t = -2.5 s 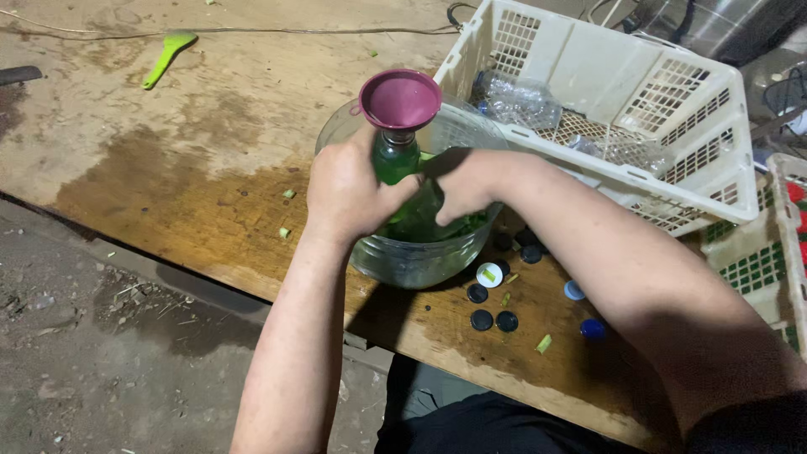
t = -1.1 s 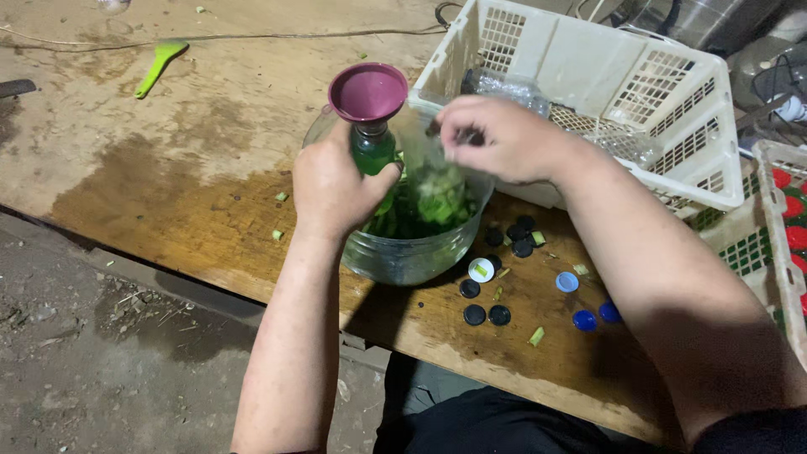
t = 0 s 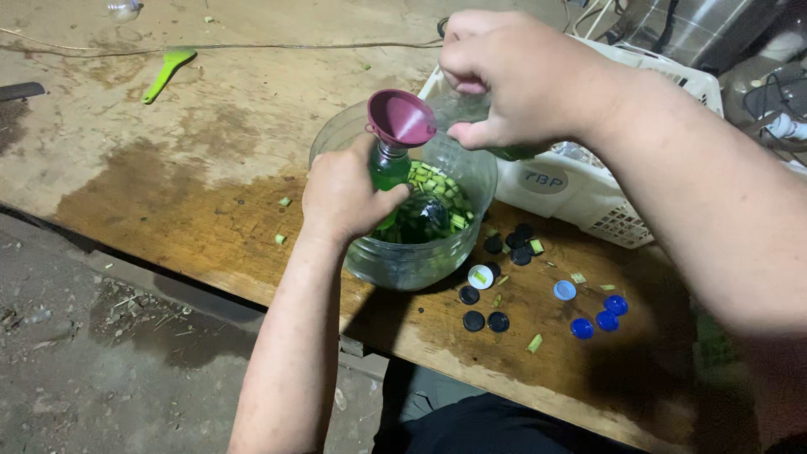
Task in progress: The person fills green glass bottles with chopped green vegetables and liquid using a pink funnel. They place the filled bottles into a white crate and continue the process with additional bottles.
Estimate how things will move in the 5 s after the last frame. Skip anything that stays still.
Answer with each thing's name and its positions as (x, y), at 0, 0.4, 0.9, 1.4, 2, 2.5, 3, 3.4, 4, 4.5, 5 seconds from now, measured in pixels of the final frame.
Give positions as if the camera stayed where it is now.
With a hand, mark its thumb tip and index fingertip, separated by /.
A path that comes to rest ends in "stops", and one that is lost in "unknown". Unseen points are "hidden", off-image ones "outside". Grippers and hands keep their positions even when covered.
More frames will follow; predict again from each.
pink funnel: (401, 119) (401, 119) (401, 119) (401, 119) (401, 119) (401, 119) (396, 112) (431, 135) (449, 202) stops
bottle of green liquid: (390, 177) (390, 177) (390, 179) (391, 178) (385, 178) (383, 182) (388, 182) (387, 178) (391, 174) (434, 98) (603, 265)
clear plastic scoop cup: (485, 124) (449, 115) (487, 122) (433, 106) (466, 146) (424, 193) (427, 207) stops
left hand: (406, 187)/(385, 144) (407, 191)/(386, 140) (407, 189)/(385, 147) (410, 190)/(388, 149) (407, 183)/(381, 140) (403, 183)/(377, 136) (407, 187)/(382, 142) (405, 186)/(378, 144) (412, 182)/(387, 141) (464, 106)/(447, 52) (628, 300)/(620, 221)
right hand: (458, 141)/(485, 89) (457, 140)/(453, 105) (471, 107)/(521, 73) (461, 128)/(456, 119) (455, 121)/(500, 107) (427, 196)/(443, 179) (417, 135)/(414, 116) (438, 155)/(443, 138) (460, 143)/(468, 123) (604, 158)/(617, 140) (616, 305)/(624, 293)

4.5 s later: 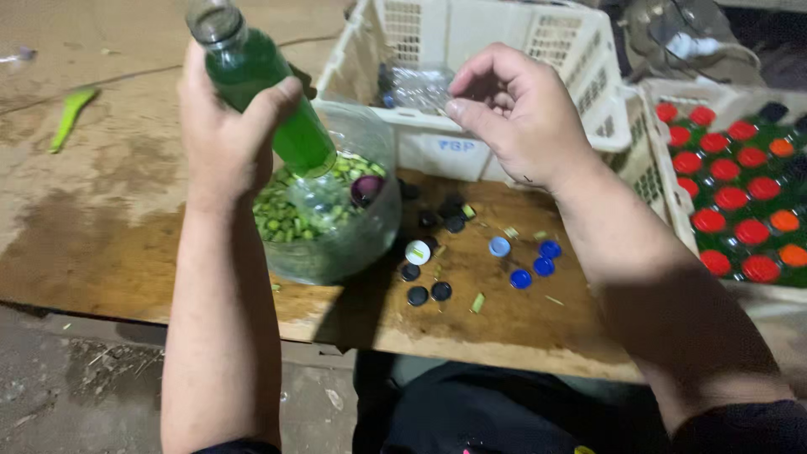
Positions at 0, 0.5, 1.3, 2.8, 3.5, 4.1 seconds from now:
bottle of green liquid: (262, 91) (476, 212) (472, 279) (498, 273) (557, 309) (633, 285)
black bottle cap: hidden hidden hidden (513, 261) (584, 265) (657, 274)
left hand: (292, 92)/(261, 44) (500, 237)/(479, 167) (495, 297)/(477, 264) (520, 292)/(513, 238) (569, 317)/(590, 264) (632, 315)/(652, 277)
right hand: (453, 112)/(459, 92) (531, 246)/(538, 233) (502, 254)/(495, 239) (523, 270)/(514, 255) (565, 281)/(587, 259) (641, 291)/(668, 262)

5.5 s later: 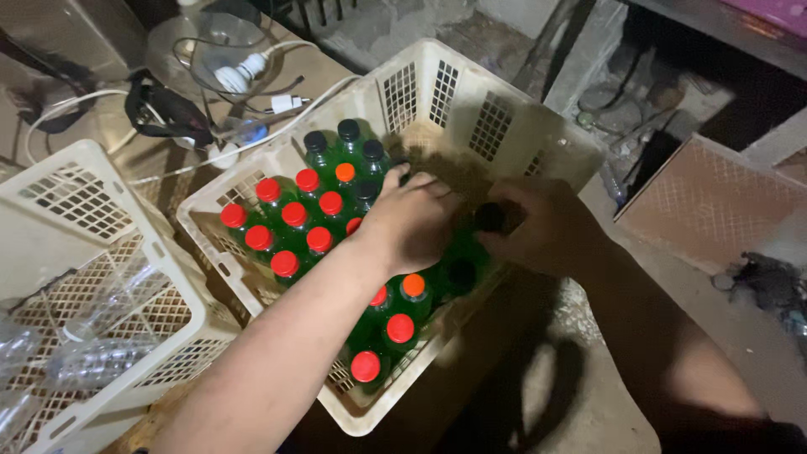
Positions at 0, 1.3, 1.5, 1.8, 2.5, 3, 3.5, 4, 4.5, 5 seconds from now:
bottle of green liquid: (477, 242) (471, 273) hidden hidden hidden hidden hidden hidden hidden hidden
black bottle cap: (489, 217) (476, 261) hidden hidden hidden hidden hidden hidden hidden hidden
clear uncapped bottle: hidden outside outside outside outside outside outside (11, 446) (32, 366) outside
clear bottle with blue cap: hidden (87, 392) (87, 392) (87, 392) (87, 392) (94, 393) (76, 370) (96, 358) (87, 370) (87, 370)
left hand: (437, 236)/(455, 212) (179, 292)/(138, 251) outside outside (17, 420)/(22, 411) (26, 428)/(36, 415) (50, 359)/(63, 329) (11, 425)/(8, 420) (37, 387)/outside outside
right hand: (483, 237)/(494, 207) (432, 209)/(441, 175) (283, 269)/(271, 210) outside/(1, 338) (105, 412)/(83, 354) (126, 394)/(117, 357) (82, 376)/(79, 327) (72, 355)/(67, 294) (71, 373)/(74, 301) (40, 388)/(16, 296)

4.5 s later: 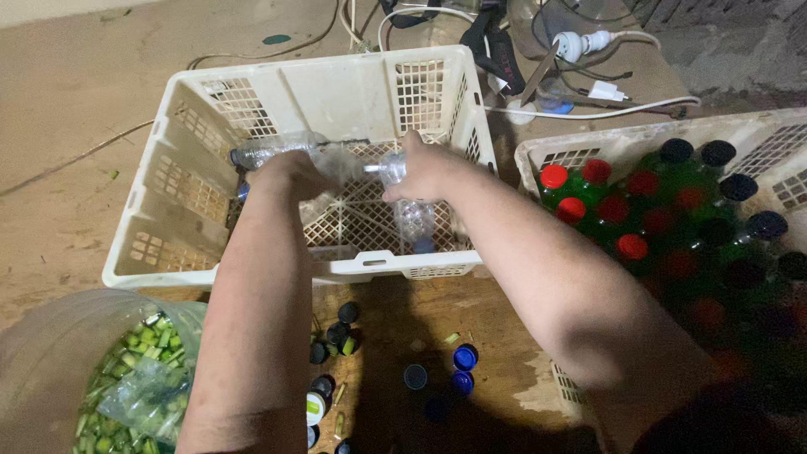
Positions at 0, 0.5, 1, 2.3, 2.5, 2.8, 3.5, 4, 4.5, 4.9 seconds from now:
pink funnel: (217, 368) (217, 368) (217, 368) (217, 368) (217, 368) (224, 382) outside outside outside outside
clear uncapped bottle: (318, 177) (343, 121) (378, 121) (73, 320) (84, 321) (83, 313) (58, 326) (93, 333) (85, 344) (68, 340)
left hand: (336, 196)/(302, 174) (341, 112)/(302, 83) (380, 158)/(369, 97) (24, 387)/outside (28, 393)/outside (33, 386)/outside (10, 411)/outside (40, 420)/outside (12, 438)/outside outside
right hand: (388, 205)/(407, 152) (373, 202)/(391, 124) (371, 127)/(384, 99) (195, 356)/(196, 349) (219, 349)/(217, 350) (215, 361)/(207, 364) (25, 388)/(37, 380) outside outside (122, 393)/(155, 338)

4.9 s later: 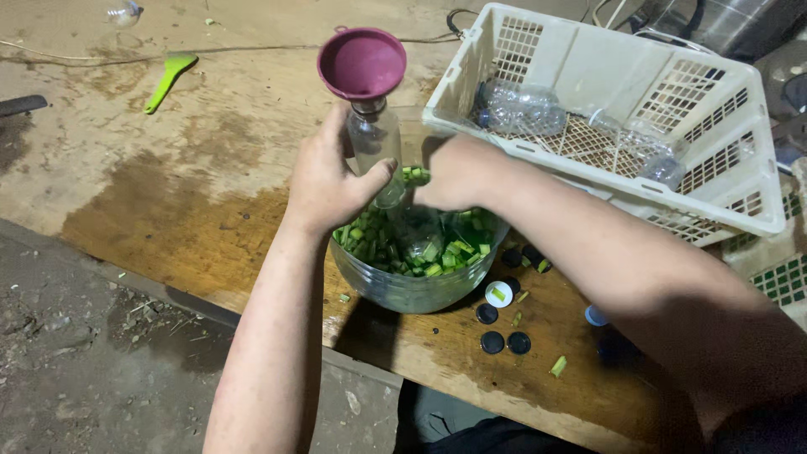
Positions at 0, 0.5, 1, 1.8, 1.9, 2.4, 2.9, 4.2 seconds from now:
pink funnel: (362, 66) (373, 64) (359, 54) (357, 51) (362, 52) (392, 76) (396, 78) (391, 88)
clear plastic scoop cup: (420, 230) (420, 230) (405, 237) (453, 186) (461, 165) (477, 38) (451, 33) (455, 23)
clear uncapped bottle: (377, 151) (371, 144) (369, 132) (373, 143) (372, 140) (386, 156) (386, 160) (388, 166)
left hand: (390, 161)/(366, 100) (389, 157)/(362, 114) (388, 149)/(355, 106) (390, 150)/(360, 116) (390, 151)/(363, 113) (396, 171)/(383, 108) (398, 172)/(380, 122) (398, 178)/(382, 106)
right hand: (416, 200)/(437, 177) (409, 234)/(423, 215) (430, 258)/(399, 227) (454, 234)/(421, 164) (453, 216)/(433, 135) (468, 96)/outside (450, 89)/outside (467, 84)/outside

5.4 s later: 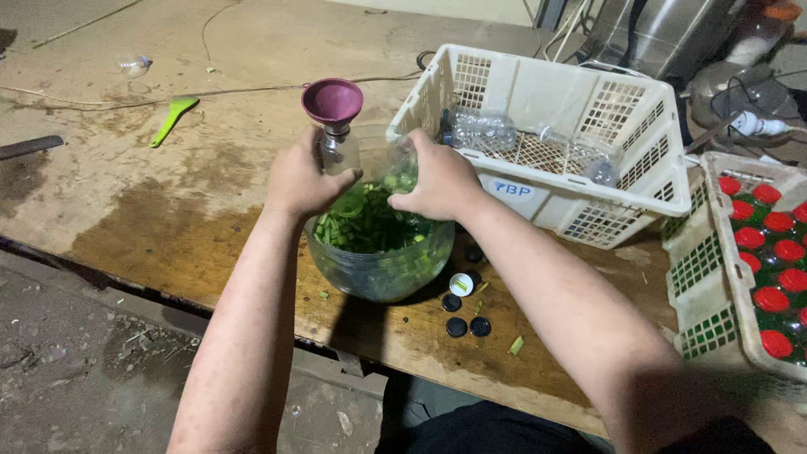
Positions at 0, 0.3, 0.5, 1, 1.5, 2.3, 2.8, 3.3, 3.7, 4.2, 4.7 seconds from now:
pink funnel: (332, 102) (337, 106) (325, 98) (335, 107) (337, 109) (299, 99) (291, 98) (325, 107) (312, 123) (328, 120) (313, 124)
clear plastic scoop cup: (398, 170) (401, 165) (400, 164) (398, 172) (395, 178) (394, 181) (395, 177) (394, 176) (407, 171) (400, 179) (430, 167)
clear uncapped bottle: (342, 170) (344, 173) (344, 170) (348, 175) (345, 175) (338, 165) (340, 166) (344, 172) (344, 186) (350, 180) (347, 188)
left hand: (357, 174)/(330, 129) (358, 180)/(332, 143) (357, 173)/(335, 130) (360, 179)/(336, 136) (361, 179)/(334, 137) (351, 167)/(328, 128) (346, 168)/(330, 131) (355, 180)/(335, 136) (355, 189)/(334, 146) (359, 191)/(337, 144) (354, 192)/(336, 152)
right hand: (395, 201)/(412, 141) (394, 197)/(410, 141) (395, 198)/(412, 141) (396, 205)/(410, 147) (394, 212)/(408, 148) (393, 216)/(407, 154) (393, 211)/(403, 151) (390, 207)/(405, 147) (392, 196)/(405, 143) (399, 213)/(404, 154) (412, 196)/(414, 146)

